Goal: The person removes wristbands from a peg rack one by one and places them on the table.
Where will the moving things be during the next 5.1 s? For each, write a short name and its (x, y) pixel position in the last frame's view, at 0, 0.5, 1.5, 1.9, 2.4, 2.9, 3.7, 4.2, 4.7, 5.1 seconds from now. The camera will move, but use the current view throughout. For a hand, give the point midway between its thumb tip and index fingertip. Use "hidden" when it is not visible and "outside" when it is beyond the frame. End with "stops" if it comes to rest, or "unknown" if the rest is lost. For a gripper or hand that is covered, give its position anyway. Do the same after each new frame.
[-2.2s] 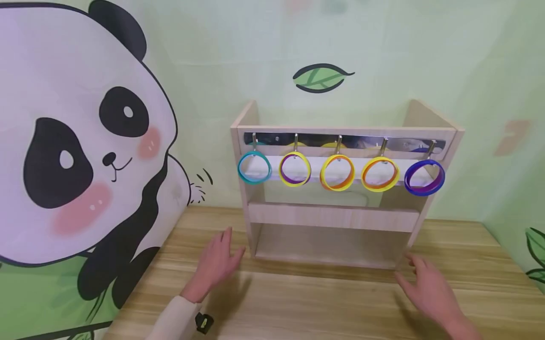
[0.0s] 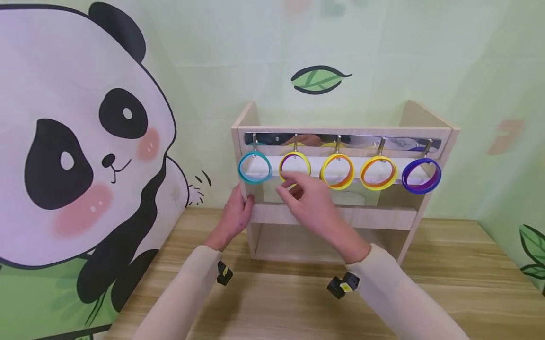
teal wristband: (255, 168) (255, 168) (253, 168) (255, 168) (254, 169) (255, 168) (254, 170) (257, 185) (283, 211) (295, 227)
right hand: (274, 181) (264, 166) (258, 157) (259, 156) (260, 155) (260, 155) (259, 158) (264, 169) (285, 194) (294, 207)

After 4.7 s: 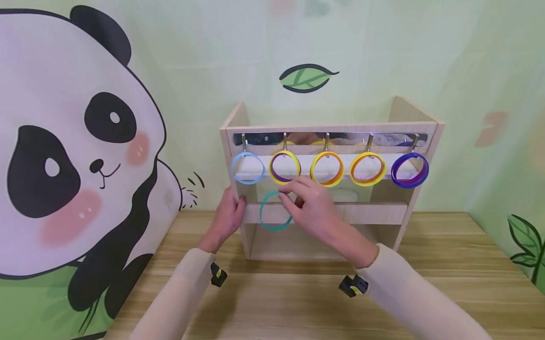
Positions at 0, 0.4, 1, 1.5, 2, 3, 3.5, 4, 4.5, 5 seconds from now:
teal wristband: (276, 211) (287, 225) (289, 242) (291, 261) (287, 277) (277, 286) (275, 284) stops
right hand: (276, 193) (285, 206) (288, 224) (287, 242) (284, 257) (274, 264) (271, 263) (268, 262) (269, 258) (268, 252)

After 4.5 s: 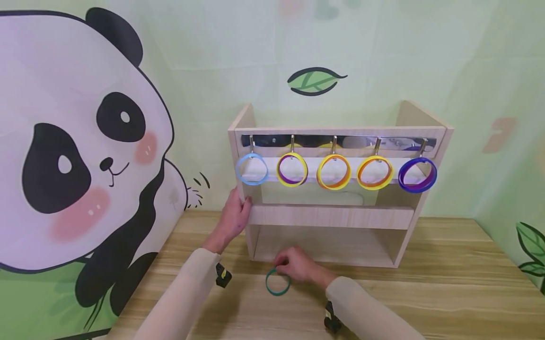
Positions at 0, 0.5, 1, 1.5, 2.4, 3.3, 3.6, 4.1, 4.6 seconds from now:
right hand: (273, 260) (272, 254) (269, 242) (270, 207) (259, 170) (254, 164) stops

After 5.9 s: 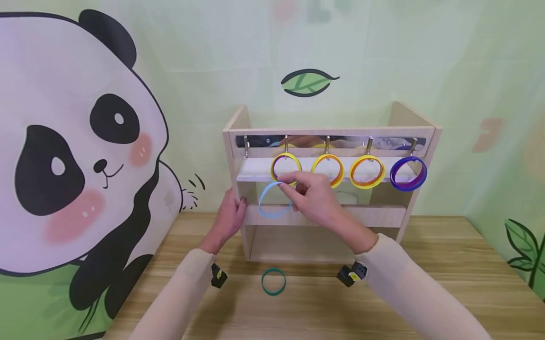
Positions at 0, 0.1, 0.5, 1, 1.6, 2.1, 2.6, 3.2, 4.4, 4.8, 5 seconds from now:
light blue wristband: (276, 200) (279, 205) (290, 224) (303, 254) (310, 270) (311, 275) (309, 281) (306, 282) (301, 281) stops
right hand: (274, 184) (277, 188) (286, 205) (296, 234) (301, 250) (303, 255) (301, 261) (297, 262) (296, 260) (299, 252) (298, 251)

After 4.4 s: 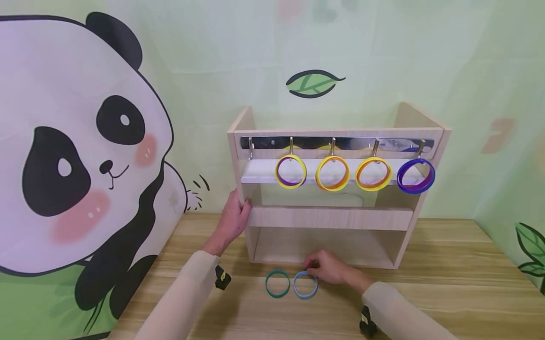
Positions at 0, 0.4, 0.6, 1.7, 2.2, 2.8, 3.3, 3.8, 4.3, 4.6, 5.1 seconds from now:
right hand: (300, 262) (303, 254) (303, 254) (300, 216) (301, 191) (296, 172) (293, 165) stops

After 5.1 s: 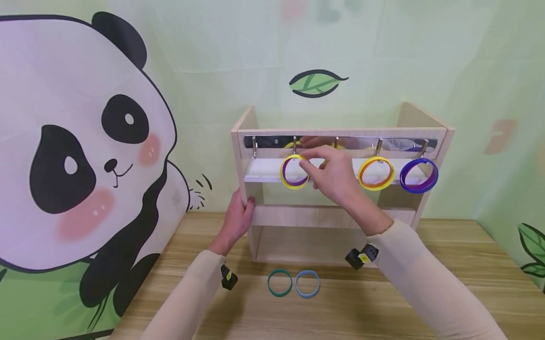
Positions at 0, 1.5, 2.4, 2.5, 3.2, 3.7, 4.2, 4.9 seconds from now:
yellow wristband: (295, 172) (291, 177) (315, 212) (321, 216) (334, 245) (339, 261) (341, 278) (344, 283)
right hand: (295, 161) (293, 165) (307, 192) (311, 197) (323, 225) (327, 240) (329, 256) (331, 261)

